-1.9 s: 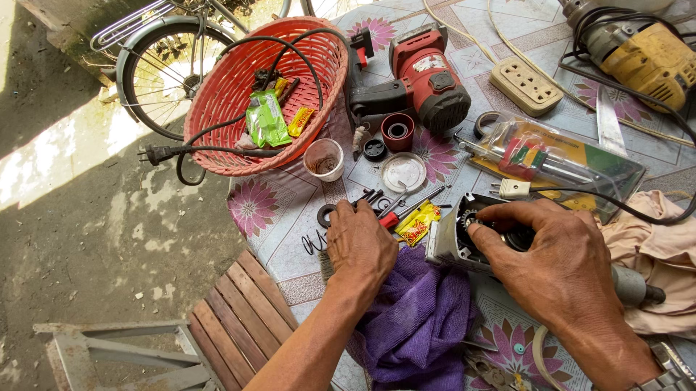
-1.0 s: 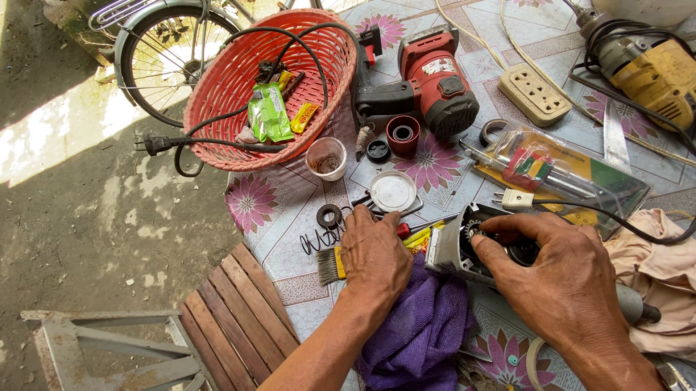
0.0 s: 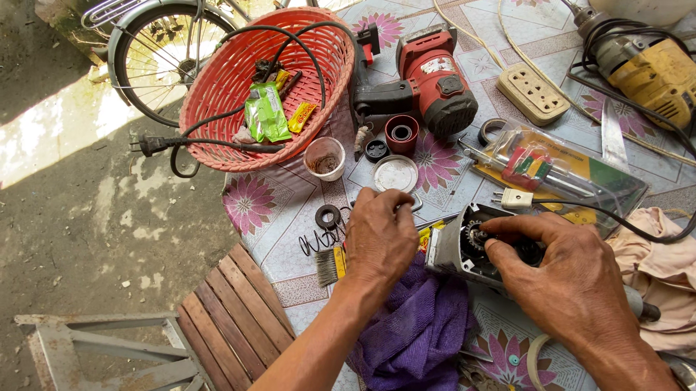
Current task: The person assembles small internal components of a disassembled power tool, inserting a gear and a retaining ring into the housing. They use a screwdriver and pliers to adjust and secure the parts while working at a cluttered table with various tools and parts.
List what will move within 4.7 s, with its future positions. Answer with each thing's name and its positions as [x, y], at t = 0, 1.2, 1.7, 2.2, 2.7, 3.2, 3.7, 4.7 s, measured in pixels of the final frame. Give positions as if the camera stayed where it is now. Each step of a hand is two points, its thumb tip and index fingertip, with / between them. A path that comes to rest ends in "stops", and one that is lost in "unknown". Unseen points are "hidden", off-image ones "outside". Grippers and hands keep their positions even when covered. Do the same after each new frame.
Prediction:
grey metal gearbox housing: [478, 248] [505, 260] [525, 262] [516, 258] [510, 260] [503, 269] [490, 256] [477, 240]
thin metal pick: hidden hidden [496, 225] hidden hidden hidden [442, 231] [381, 182]
left hand: [407, 204]/[409, 201] [500, 212]/[489, 217] [501, 231]/[505, 223] [493, 241]/[490, 214] [486, 250]/[483, 216] [479, 269]/[480, 230] [464, 230]/[461, 211] [397, 174]/[383, 166]
right hand: [492, 246]/[491, 228] [507, 226]/[509, 224] [544, 231]/[546, 223] [554, 238]/[554, 226] [546, 243]/[548, 232] [527, 241]/[532, 232] [515, 243]/[521, 233] [492, 204]/[502, 196]

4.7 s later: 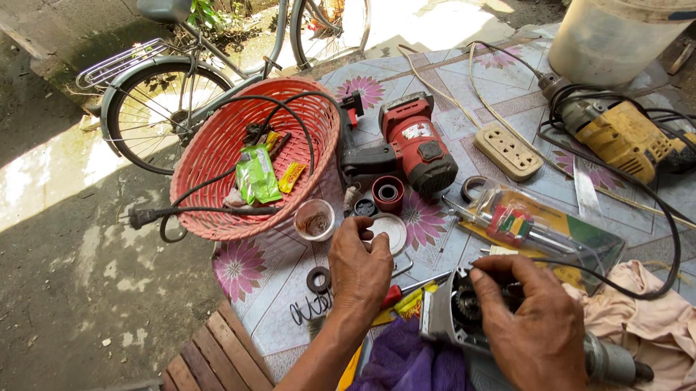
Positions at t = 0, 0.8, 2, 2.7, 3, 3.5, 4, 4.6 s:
dark red cylindrical sleeve: [388, 193] [387, 193] [412, 230] [425, 232] stops
grey metal gearbox housing: [462, 310] [457, 319] [455, 317] [453, 317] [448, 314] stops
left hand: [382, 234]/[368, 224] [386, 186]/[377, 185] [409, 223]/[400, 223] [428, 253]/[409, 211] [323, 262]/[328, 250] [351, 273]/[347, 263] [368, 277]/[357, 263] [367, 271]/[362, 267]
right hand: [475, 274]/[484, 264] [459, 280]/[468, 277] [461, 277]/[469, 274] [463, 284]/[467, 273] [462, 282]/[466, 273] [457, 281]/[464, 273] stops

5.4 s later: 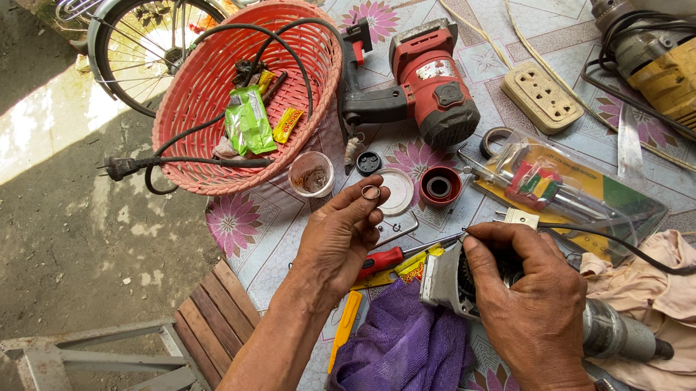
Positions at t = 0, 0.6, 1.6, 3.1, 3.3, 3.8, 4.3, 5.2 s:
thin metal retaining ring: [371, 192] [370, 190] [395, 205] [453, 236] [452, 236] [442, 230] [407, 200] [386, 205]
left hand: [372, 193]/[379, 181] [368, 191]/[378, 177] [396, 210]/[394, 190] [446, 235]/[445, 233] [447, 237]/[447, 230] [431, 225]/[436, 224] [403, 206]/[411, 201] [391, 215]/[401, 196]

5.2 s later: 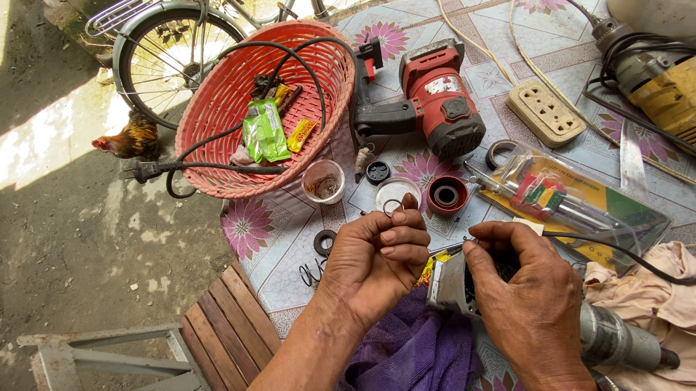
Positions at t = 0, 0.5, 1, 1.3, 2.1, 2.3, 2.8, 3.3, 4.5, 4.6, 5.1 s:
grey metal gearbox housing: [455, 285] [455, 284] [454, 284] [454, 285] [455, 285] [454, 285] [455, 285] [460, 286] [486, 288] [487, 291] [493, 301]
thin metal retaining ring: [393, 209] [393, 222] [396, 217] [392, 219] [393, 222] [394, 224] [394, 230] [408, 229] stops
left hand: [398, 218]/[408, 201] [395, 219]/[399, 211] [391, 222]/[392, 218] [388, 223]/[387, 221] [389, 224]/[389, 223] [388, 225]/[388, 224] [384, 227]/[386, 226] [391, 222]/[393, 220] [452, 233]/[454, 227] [476, 241]/[474, 232] [479, 255]/[472, 255]
right hand: [469, 248]/[478, 237] [468, 250]/[480, 239] [468, 248]/[480, 236] [469, 248]/[481, 236] [469, 249]/[481, 237] [469, 249]/[481, 238] [471, 251]/[482, 234] [479, 249]/[485, 234] [497, 259]/[504, 235] [497, 261]/[503, 235] [505, 272]/[507, 240]

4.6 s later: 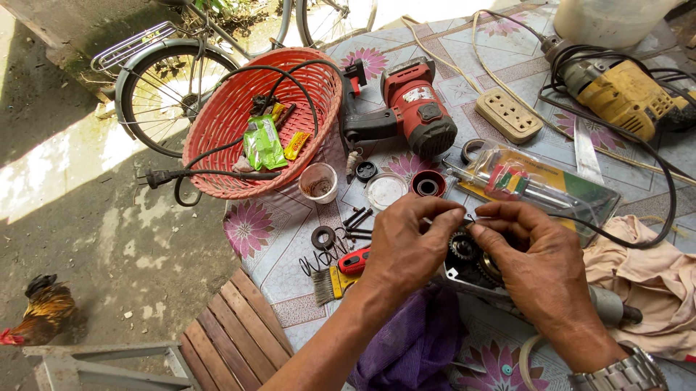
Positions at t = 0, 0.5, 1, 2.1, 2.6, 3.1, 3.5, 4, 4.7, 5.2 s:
grey metal gearbox housing: [470, 262] [476, 267] [483, 268] [472, 264] [475, 266] [473, 265] [471, 266] [470, 267] [470, 264] [472, 260]
left hand: [455, 213]/[454, 209] [459, 226]/[454, 230] [459, 245]/[453, 242] [438, 245]/[442, 240] [441, 251]/[447, 245] [434, 250]/[448, 239] [434, 251]/[446, 237] [433, 254]/[445, 241] [446, 250]/[442, 239] [451, 247]/[445, 235]
right hand: [475, 233]/[479, 213] [482, 239]/[482, 214] [481, 245]/[477, 236] [476, 251]/[473, 241] [480, 262]/[480, 250] [479, 266]/[480, 247] [476, 267]/[474, 247] [476, 263]/[472, 246] [469, 260]/[476, 240] [472, 258]/[477, 243]

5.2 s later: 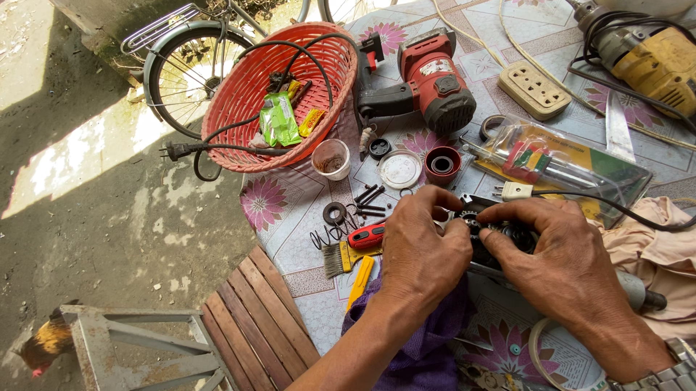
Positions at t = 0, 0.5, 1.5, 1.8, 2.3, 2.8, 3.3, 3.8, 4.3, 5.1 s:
grey metal gearbox housing: [481, 237] [494, 233] [490, 235] [487, 234] [495, 232] [501, 223] [494, 220] [488, 232] [493, 236] [490, 255]
left hand: [457, 221]/[453, 210] [474, 237]/[468, 226] [463, 219]/[452, 213] [468, 223]/[462, 219] [478, 236]/[463, 239] [497, 252]/[482, 254] [472, 216]/[461, 219] [468, 212]/[449, 214] [468, 207]/[462, 214] [481, 212]/[463, 218]
right hand: [480, 234]/[487, 220] [486, 233]/[488, 221] [489, 241]/[489, 221] [494, 242]/[488, 223] [490, 245]/[489, 224] [487, 263]/[493, 226] [492, 249]/[490, 222] [488, 254]/[485, 222] [478, 234]/[489, 219] [487, 236]/[494, 229]

